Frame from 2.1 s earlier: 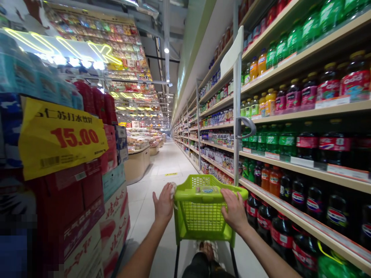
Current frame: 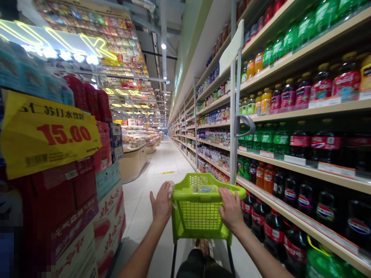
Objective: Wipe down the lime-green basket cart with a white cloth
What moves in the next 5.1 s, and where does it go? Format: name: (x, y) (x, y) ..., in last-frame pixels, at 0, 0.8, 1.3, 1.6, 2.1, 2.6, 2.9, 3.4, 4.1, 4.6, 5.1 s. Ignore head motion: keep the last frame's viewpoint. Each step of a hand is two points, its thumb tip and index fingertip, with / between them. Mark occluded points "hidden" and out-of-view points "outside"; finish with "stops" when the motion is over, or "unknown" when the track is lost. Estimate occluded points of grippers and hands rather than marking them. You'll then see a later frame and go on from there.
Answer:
white cloth: (170, 188) (195, 190) (191, 191) (233, 187) (220, 186) (219, 187) (219, 188) (226, 186) (211, 189) (211, 188) (208, 188)
left hand: (169, 195)/(173, 184) (194, 194)/(198, 184) (187, 208)/(185, 187) (188, 203)/(186, 188) (186, 203)/(184, 189) (186, 204)/(184, 190) (187, 204)/(184, 190) (186, 204)/(184, 190) (184, 204)/(183, 190) (187, 204)/(184, 190) (188, 204)/(185, 190)
right hand: (225, 206)/(218, 188) (220, 201)/(216, 186) (196, 198)/(192, 186) (235, 192)/(227, 183) (226, 194)/(219, 185) (228, 195)/(219, 186) (225, 196)/(218, 185) (231, 195)/(224, 185) (221, 200)/(210, 189) (220, 199)/(210, 189) (216, 199)/(206, 190)

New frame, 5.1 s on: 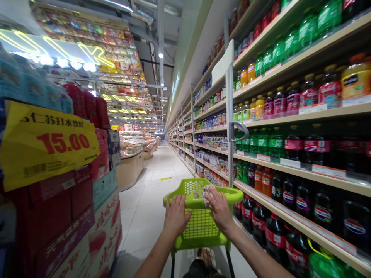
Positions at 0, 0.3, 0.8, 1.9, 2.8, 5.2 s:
lime-green basket cart: (200, 214) (197, 213) (196, 209) (193, 212) (180, 215) (189, 218)
white cloth: (208, 193) (212, 190) (206, 189) (227, 192) (225, 190) (228, 202)
left hand: (188, 211)/(185, 196) (182, 205)/(180, 197) (201, 210)/(197, 195) (216, 220)/(211, 198) (187, 235)/(184, 209) unknown
right hand: (217, 205)/(206, 195) (220, 201)/(210, 191) (214, 197)/(206, 189) (233, 201)/(225, 193) (232, 195)/(225, 189) (235, 216)/(226, 207)

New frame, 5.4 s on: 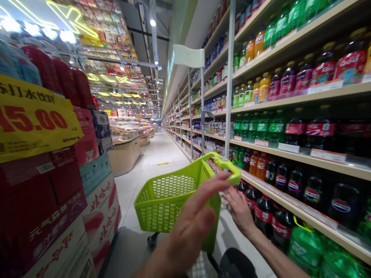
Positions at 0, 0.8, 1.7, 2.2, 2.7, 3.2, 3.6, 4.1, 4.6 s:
white cloth: (225, 198) (215, 205) (215, 203) (217, 202) (218, 204) (224, 196) (233, 179) (224, 175) (212, 183)
left hand: (203, 206)/(204, 189) (186, 215)/(185, 192) (191, 214)/(190, 191) stops
right hand: (232, 201)/(223, 192) (225, 212)/(215, 205) (224, 210)/(214, 204) (226, 208)/(216, 201) (229, 209)/(218, 201) (234, 201)/(224, 192) (238, 192)/(229, 182) (227, 182)/(220, 177) (216, 186)/(210, 182)

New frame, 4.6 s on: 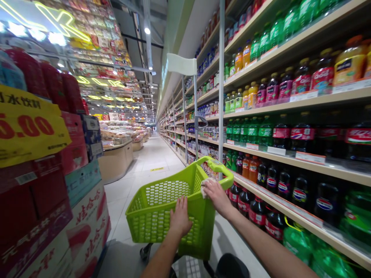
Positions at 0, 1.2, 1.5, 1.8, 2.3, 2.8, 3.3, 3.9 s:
white cloth: (206, 188) (201, 186) (189, 195) (198, 187) (193, 188) (194, 190) (190, 194) (200, 185)
left hand: (187, 223)/(185, 197) (179, 222)/(176, 199) (179, 224)/(176, 200) (168, 227)/(167, 203) (162, 227)/(162, 204) stops
right hand: (211, 191)/(205, 187) (206, 191)/(199, 187) (193, 199)/(188, 195) (203, 193)/(196, 188) (197, 194)/(191, 190) (200, 193)/(195, 191) (196, 197)/(191, 194) (208, 191)/(203, 186)

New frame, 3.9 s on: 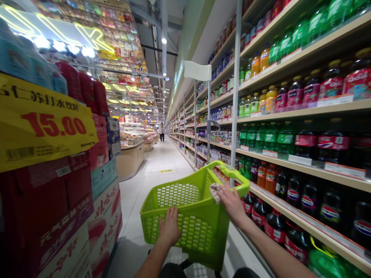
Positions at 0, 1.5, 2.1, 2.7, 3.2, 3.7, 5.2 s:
lime-green basket cart: (190, 211) hidden (193, 210) (193, 209) (196, 208) (200, 206) (193, 193)
white cloth: (215, 192) (210, 200) (198, 227) (183, 221) (180, 214) (177, 213) (188, 219)
right hand: (224, 198)/(217, 193) (219, 215)/(209, 206) (203, 233)/(195, 227) (187, 230)/(181, 222) (186, 226)/(180, 217) (184, 226)/(178, 219) (193, 220)/(187, 215)

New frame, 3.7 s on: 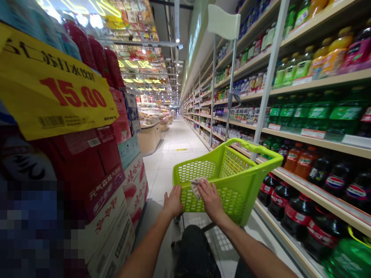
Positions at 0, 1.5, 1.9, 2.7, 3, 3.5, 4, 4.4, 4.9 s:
lime-green basket cart: (220, 183) (212, 170) (212, 170) (213, 171) (212, 171) (210, 181) (207, 185) (206, 186) (206, 189)
white cloth: (197, 187) (207, 193) (214, 188) (230, 187) (234, 170) (244, 192) (244, 191) (242, 168) (244, 169)
left hand: (181, 205)/(183, 186) (197, 187)/(197, 173) (206, 186)/(206, 173) (218, 182)/(218, 170) (219, 185)/(218, 172) (214, 193)/(215, 177) (212, 198)/(212, 181) (213, 198)/(212, 182) (211, 198)/(212, 185)
right hand: (204, 199)/(198, 191) (212, 194)/(205, 189) (221, 190)/(213, 185) (238, 186)/(230, 181) (242, 177)/(235, 173) (254, 190)/(245, 185) (255, 189)/(246, 182) (247, 173)/(239, 169) (251, 162)/(244, 159)

